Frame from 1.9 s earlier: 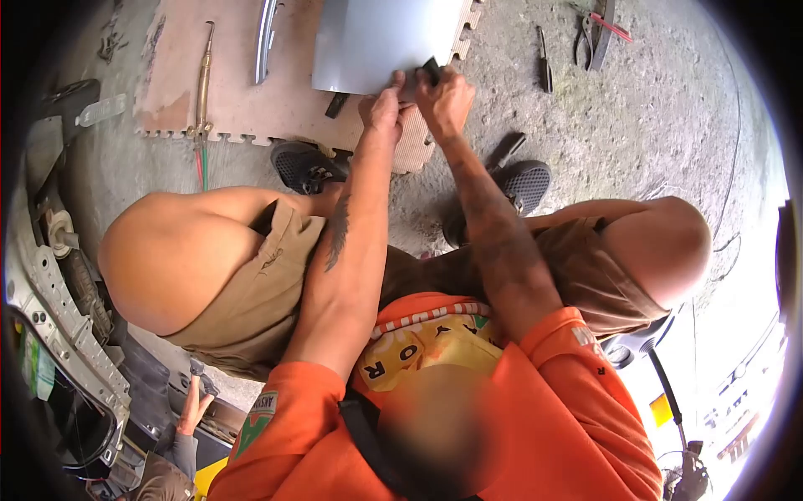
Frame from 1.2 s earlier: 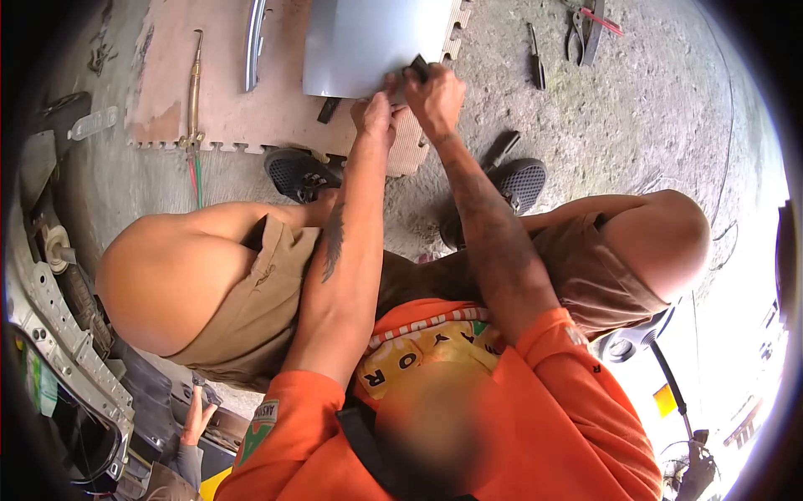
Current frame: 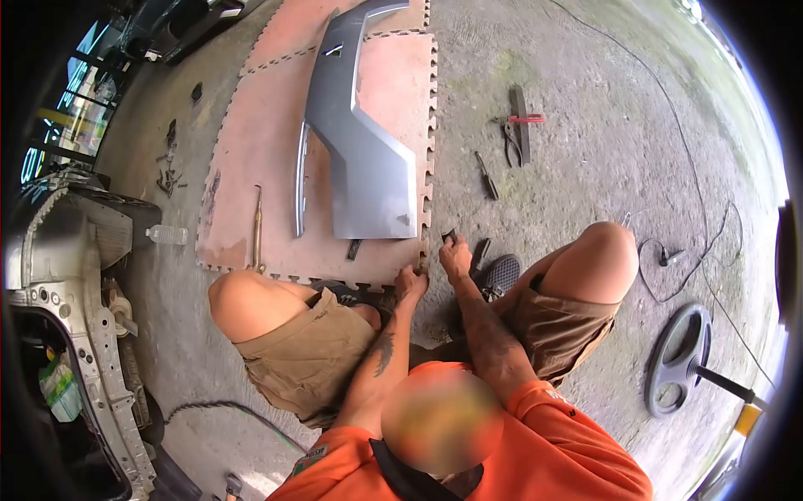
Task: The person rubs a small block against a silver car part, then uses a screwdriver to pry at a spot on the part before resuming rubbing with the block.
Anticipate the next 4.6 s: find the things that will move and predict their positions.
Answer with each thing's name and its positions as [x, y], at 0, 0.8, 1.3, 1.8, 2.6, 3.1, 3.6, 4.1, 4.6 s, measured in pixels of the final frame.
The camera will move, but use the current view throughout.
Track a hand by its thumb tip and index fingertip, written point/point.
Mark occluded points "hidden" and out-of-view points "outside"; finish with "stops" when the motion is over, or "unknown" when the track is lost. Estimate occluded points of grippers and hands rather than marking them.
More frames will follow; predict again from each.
silver car body panel: [360, 148] [360, 148] [360, 148] [360, 148] [360, 148] [360, 148] [360, 148] [366, 162] [366, 163]
small block wrapped in black sandpaper: [449, 237] [452, 226] [451, 220] [451, 220] [442, 263] stops
black-handled screwdriver: [481, 252] [481, 252] [481, 252] [481, 252] [485, 247] [480, 242] [466, 220] [415, 232] [409, 230]
left hand: [423, 271]/[419, 273] [395, 255]/[391, 217] [396, 252]/[387, 212] [400, 253]/[394, 212] [399, 257]/[395, 215] [403, 257]/[392, 217] [380, 235]/[367, 238] [378, 212]/[382, 217] [381, 214]/[382, 217]
right hand: [447, 236]/[450, 237] [450, 228]/[457, 225] [449, 214]/[454, 217] [451, 214]/[454, 217] [462, 238]/[475, 240] [471, 247]/[486, 244] [464, 217]/[465, 219] [416, 240]/[418, 229] [409, 238]/[409, 226]

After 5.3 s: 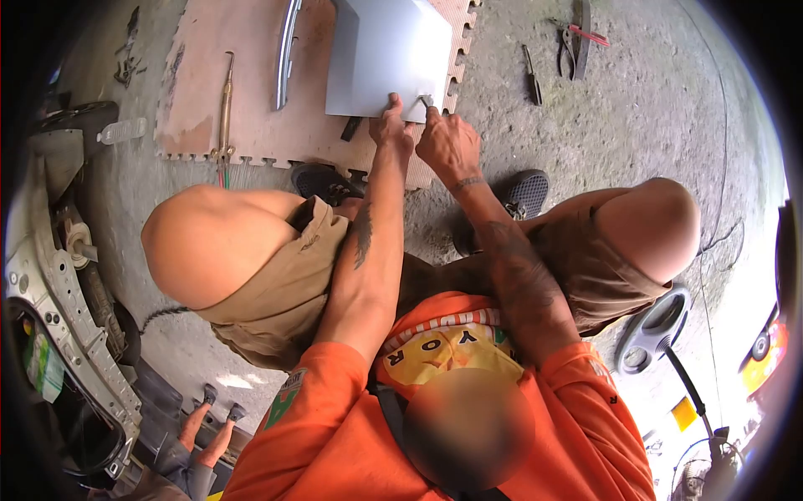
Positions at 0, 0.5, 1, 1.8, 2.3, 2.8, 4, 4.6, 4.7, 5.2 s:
silver car body panel: [386, 34] [386, 26] [388, 27] [391, 38] [389, 46] [388, 46] [389, 65] [395, 52] [395, 52] [392, 60]
black-handled screwdriver: [430, 113] [443, 126] [437, 121] [430, 121] [426, 119] [426, 116] [429, 108] [428, 114] stops
left hand: [396, 95]/[388, 93] [396, 92]/[389, 101] [391, 93]/[400, 100] [403, 93]/[407, 104] [404, 98]/[401, 100] [402, 96]/[406, 96] [405, 108]/[406, 110] [408, 94]/[409, 102] stops
right hand: [429, 128]/[431, 118] [440, 142]/[442, 131] [435, 150]/[440, 120] [423, 146]/[432, 116] [420, 144]/[428, 116] [420, 137]/[426, 111] [420, 127]/[429, 104] [421, 134]/[426, 113] stops

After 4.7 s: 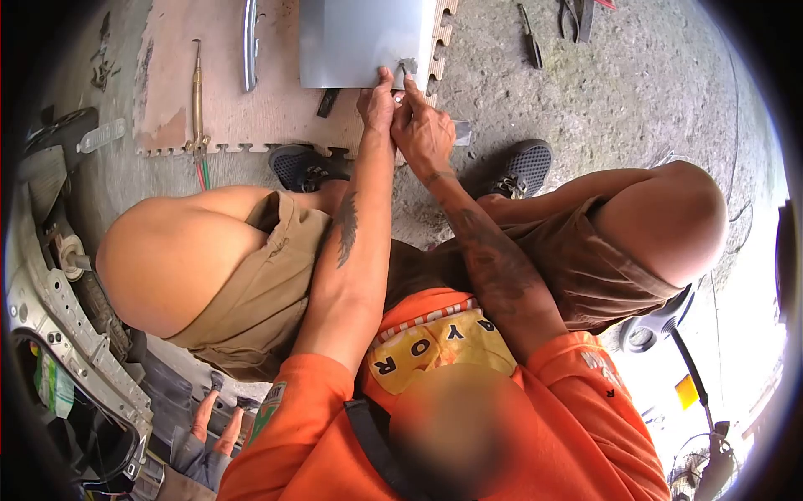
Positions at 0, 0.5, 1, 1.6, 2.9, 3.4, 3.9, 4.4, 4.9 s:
silver car body panel: [363, 15] [362, 26] [361, 33] outside stops
small block wrapped in black sandpaper: [460, 133] [460, 133] [460, 133] [460, 133] [460, 133] [460, 133] [460, 133] [455, 138] [484, 98]
black-handled screwdriver: [408, 81] [408, 85] [468, 75] [524, 100] [515, 107] stops
left hand: [384, 63]/[389, 71] [382, 62]/[391, 68] [383, 62]/[382, 64] [429, 80]/[402, 44] [437, 103]/[420, 66] [428, 81]/[411, 42] [430, 119]/[415, 80] [427, 105]/[413, 67] [404, 79]/[379, 47]
right hand: [402, 105]/[407, 80] [400, 103]/[405, 80] [455, 78]/[469, 56] [508, 91]/[524, 104] [479, 100]/[482, 102] [455, 136]/[457, 113] [458, 137]/[460, 120] [458, 133]/[460, 122] [460, 91]/[461, 84]

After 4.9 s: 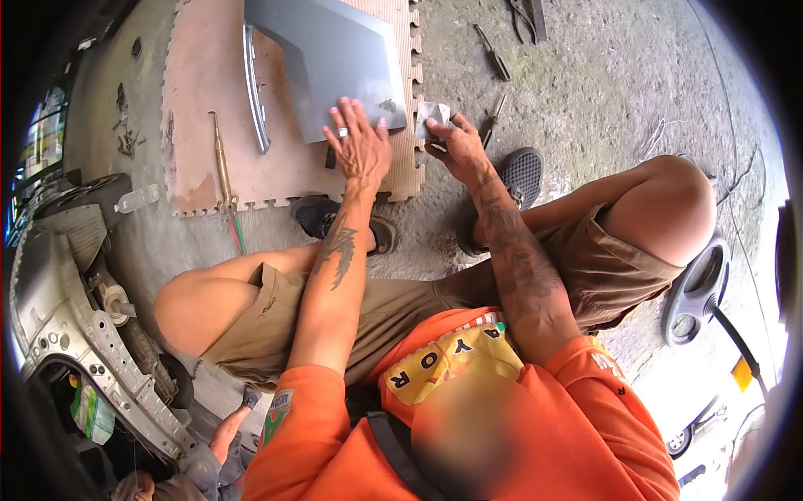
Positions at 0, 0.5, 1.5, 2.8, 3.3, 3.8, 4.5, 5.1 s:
silver car body panel: [331, 50] [331, 50] [331, 50] [331, 50] [331, 50] [331, 50] [331, 50] [315, 62]
small block wrapped in black sandpaper: [434, 120] [374, 124] [409, 115] [388, 117] [388, 120] [409, 135] [386, 112] [365, 112]
left hand: [385, 122]/[358, 99] [390, 115]/[372, 105] [362, 102]/[351, 94] [374, 113]/[380, 110] [376, 109]/[381, 122] [401, 127]/[406, 145] [344, 121]/[366, 128] [340, 111]/[349, 109]
right hand: [431, 121]/[432, 114] [382, 130]/[379, 115] [427, 103]/[426, 114] [398, 114]/[401, 119] [401, 116]/[403, 124] [411, 122]/[403, 131] [390, 107]/[404, 114] [379, 108]/[394, 118]

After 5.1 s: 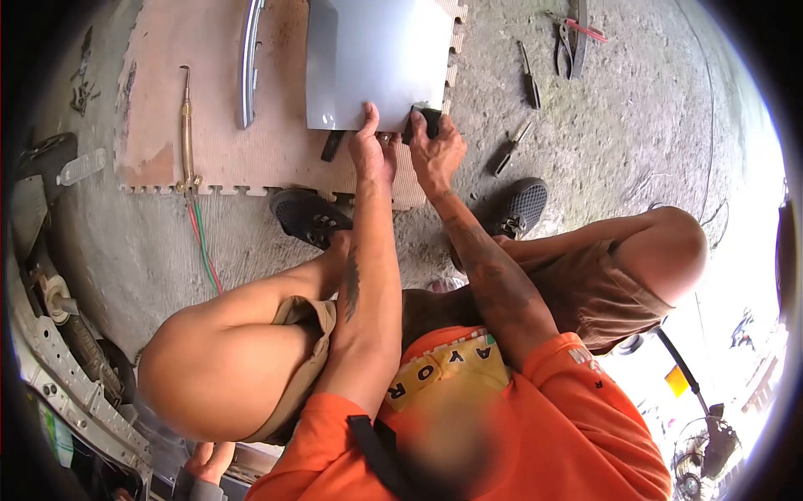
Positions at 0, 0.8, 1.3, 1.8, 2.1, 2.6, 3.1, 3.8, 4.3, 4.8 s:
silver car body panel: [374, 38] [379, 54] [377, 61] [379, 59] [378, 67] [378, 69] [379, 67] [380, 56] [379, 50] [374, 62]
small block wrapped in black sandpaper: [424, 123] [426, 121] [426, 114] [430, 108] [428, 110] [428, 113] [429, 116] [449, 121] [437, 119] [433, 111]
right hand: [419, 112]/[430, 126] [422, 111]/[432, 123] [419, 105]/[429, 113] [422, 100]/[429, 115] [421, 103]/[429, 113] [420, 107]/[430, 117] [421, 109]/[432, 119] [441, 115]/[452, 122] [424, 113]/[433, 122] [419, 106]/[431, 113]

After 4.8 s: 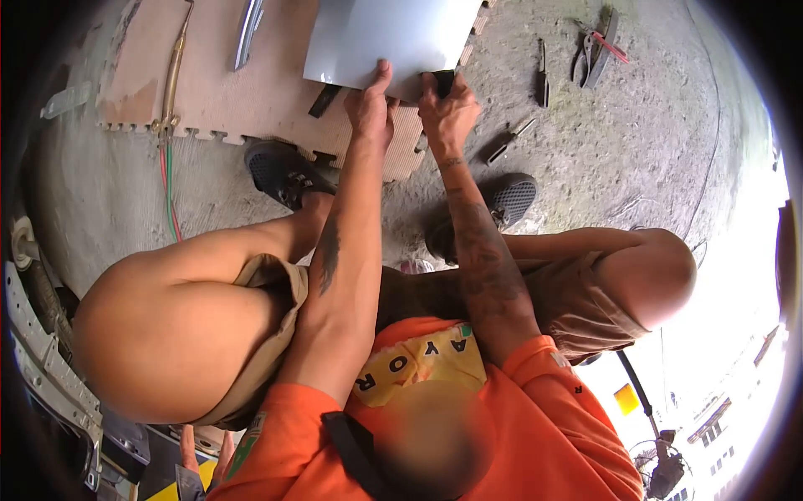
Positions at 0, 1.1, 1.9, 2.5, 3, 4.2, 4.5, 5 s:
small block wrapped in black sandpaper: [440, 84] [454, 74] [437, 78] [437, 68] [440, 68] [440, 75] stops

